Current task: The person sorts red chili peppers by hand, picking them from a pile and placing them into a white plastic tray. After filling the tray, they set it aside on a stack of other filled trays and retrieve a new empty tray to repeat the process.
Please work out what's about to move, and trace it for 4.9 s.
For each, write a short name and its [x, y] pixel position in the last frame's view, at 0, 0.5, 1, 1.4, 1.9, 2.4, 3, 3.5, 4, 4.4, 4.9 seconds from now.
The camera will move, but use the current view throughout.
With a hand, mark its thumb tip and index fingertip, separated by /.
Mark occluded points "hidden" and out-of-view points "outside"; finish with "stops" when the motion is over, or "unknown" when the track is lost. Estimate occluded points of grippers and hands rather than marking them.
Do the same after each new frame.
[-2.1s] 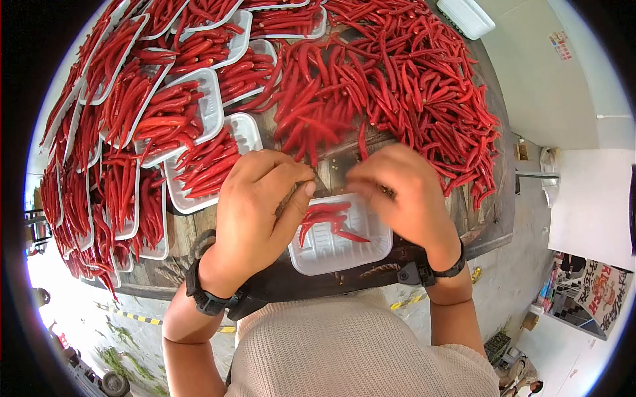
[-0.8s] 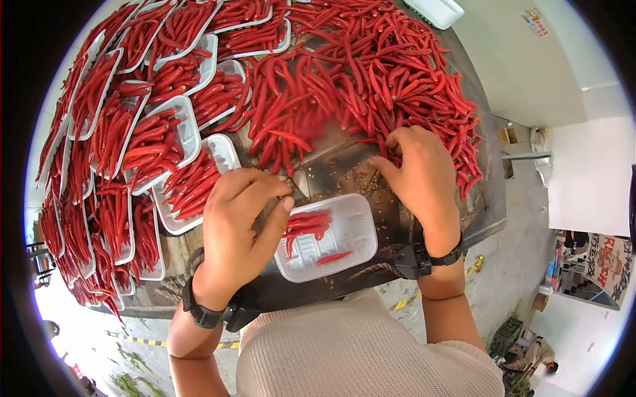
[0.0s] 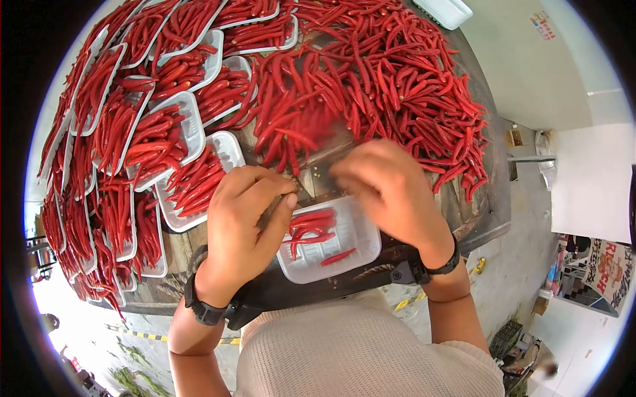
long red chili pepper: hidden hidden hidden hidden hidden [377, 125] [348, 179] [344, 198] [313, 232] [317, 235] [317, 235]
left hand: [290, 200]/[287, 190] [284, 199]/[284, 189] [284, 197]/[284, 187] [287, 200]/[285, 190] [278, 195]/[277, 186] [282, 199]/[281, 190] [281, 196]/[280, 187] [278, 192]/[277, 187] [274, 187]/[274, 181] [278, 190]/[277, 181] [283, 193]/[281, 186]
right hand: [344, 183]/[340, 170] [357, 167]/[353, 150] [317, 238]/[322, 228] [355, 154]/[351, 137] [325, 242]/[324, 230] [381, 136]/[381, 118] [355, 167]/[343, 152] [343, 186]/[325, 173] [333, 239]/[330, 222] [328, 176]/[314, 156] [337, 172]/[340, 160]

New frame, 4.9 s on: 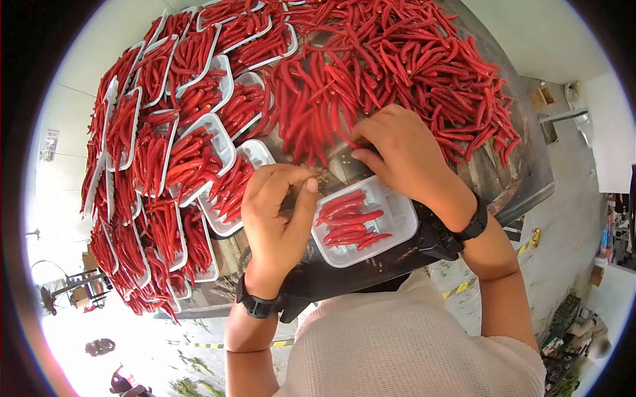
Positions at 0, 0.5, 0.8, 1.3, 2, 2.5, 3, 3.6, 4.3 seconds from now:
red chili pepper: [346, 138] [338, 216] [343, 216] [343, 216] [343, 216] hidden hidden hidden hidden
short dark red chili pepper: hidden [366, 130] [356, 130] [371, 181] [394, 198] stops
bunch of red chili peppers: [308, 101] [308, 101] [308, 101] [308, 101] [308, 101] [303, 113] [348, 106] [345, 116] [345, 116]
right hand: [362, 156]/[363, 145] [365, 212]/[363, 207] [368, 145]/[362, 129] [376, 159]/[370, 148] [357, 123]/[332, 96] [302, 127]/[286, 90] [367, 113]/[344, 95] [294, 91]/[266, 84] [281, 141]/[267, 132]

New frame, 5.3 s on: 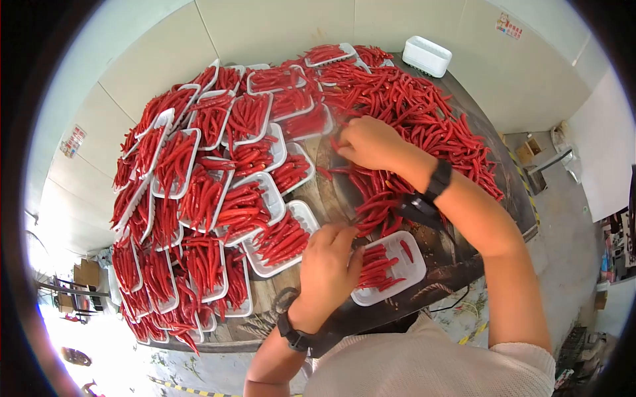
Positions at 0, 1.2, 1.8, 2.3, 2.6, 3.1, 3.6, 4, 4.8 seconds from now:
red chili pepper: hidden [371, 206] [372, 206] [364, 254] [372, 254] hidden hidden hidden hidden
red chili pepper: hidden hidden hidden hidden [396, 191] [375, 257] [378, 258] [378, 258] hidden
red chili pepper: hidden hidden hidden hidden hidden hidden [377, 220] [403, 216] [380, 268]
left hand: [359, 248]/[356, 235] [343, 240]/[341, 232] [353, 243]/[352, 236] [344, 236]/[343, 228] [347, 237]/[345, 231] [338, 231]/[336, 225] [344, 236]/[343, 230] stops
right hand: [346, 154]/[349, 145] [383, 257]/[387, 244] [386, 207]/[384, 198] [380, 266]/[383, 254] [399, 202]/[400, 183] [396, 251]/[397, 244] [390, 216]/[379, 208] [405, 211]/[400, 196] [389, 226]/[388, 217]

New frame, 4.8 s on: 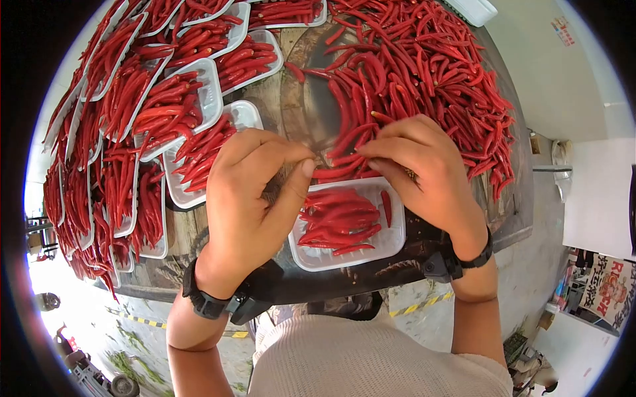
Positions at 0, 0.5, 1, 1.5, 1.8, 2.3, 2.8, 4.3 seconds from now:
curved red chili pepper: [348, 160] [345, 158] [392, 162] [346, 241] [331, 241] [331, 241] [331, 241] hidden
red chili pepper: hidden hidden hidden [372, 160] [372, 160] [375, 163] [344, 210] hidden
left hand: [300, 166]/[300, 157] [310, 166]/[306, 158] [307, 168]/[307, 157] [303, 169]/[306, 158] [301, 167]/[304, 156] [304, 171]/[305, 159] [304, 171]/[307, 160] [309, 178]/[312, 167]
right hand: [373, 166]/[375, 152] [360, 164]/[355, 156] [395, 160]/[387, 134] [354, 240]/[358, 234] [351, 235]/[355, 224] [389, 176]/[395, 161] [360, 202]/[361, 191] [375, 190]/[383, 167]

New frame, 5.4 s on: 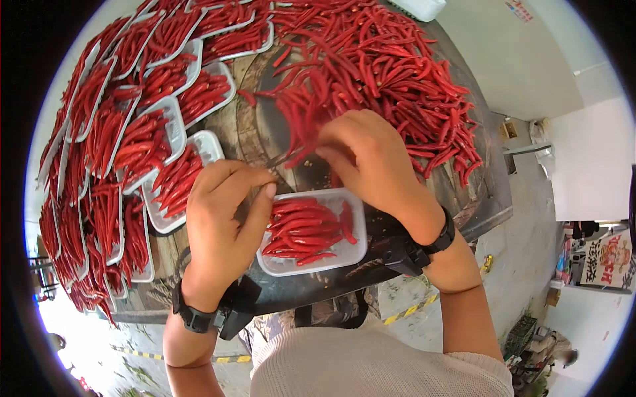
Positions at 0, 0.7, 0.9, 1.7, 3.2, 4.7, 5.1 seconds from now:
red chili pepper: [302, 154] [304, 197] [310, 200] [298, 216] hidden hidden hidden
red chili pepper with orange end: hidden hidden hidden [327, 132] [298, 184] [311, 239] hidden
left hand: [266, 191]/[265, 180] [285, 208]/[285, 196] [285, 211]/[285, 200] [269, 195]/[271, 183] [278, 206]/[280, 188] [273, 197]/[271, 191] [238, 171]/[236, 167]
right hand: [323, 155]/[327, 142] [309, 214]/[305, 186] [302, 223]/[297, 195] [346, 142]/[349, 130] [298, 227]/[297, 212] [351, 150]/[357, 141] [325, 230]/[324, 220]

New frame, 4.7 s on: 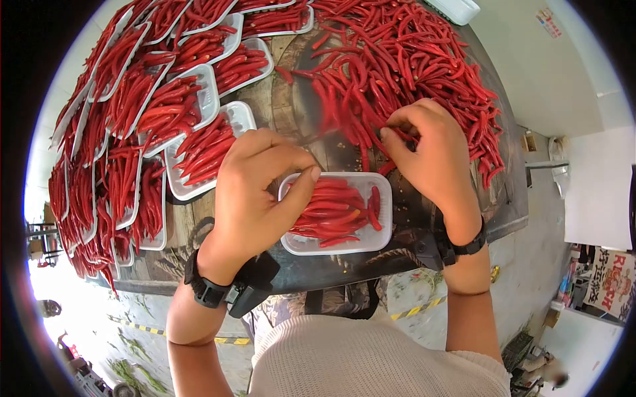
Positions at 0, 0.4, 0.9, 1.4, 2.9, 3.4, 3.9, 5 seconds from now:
long red chili pepper: [388, 167] [388, 165] [388, 163] [329, 198] [323, 216] stops
red chili pepper: hidden hidden hidden hidden [358, 140] [372, 134] [324, 192] [324, 192]
left hand: [306, 173]/[306, 166] [275, 141]/[274, 136] [278, 149]/[280, 143] [281, 146]/[279, 141] [281, 141]/[266, 105] [283, 146]/[273, 112] [278, 144]/[271, 112] [281, 140]/[271, 113]
right hand: [385, 137]/[393, 129] [354, 212]/[355, 201] [400, 167]/[391, 147] [333, 205]/[344, 192] [359, 197]/[358, 183] [382, 154]/[386, 139] [344, 188]/[343, 175] [357, 190]/[355, 178]

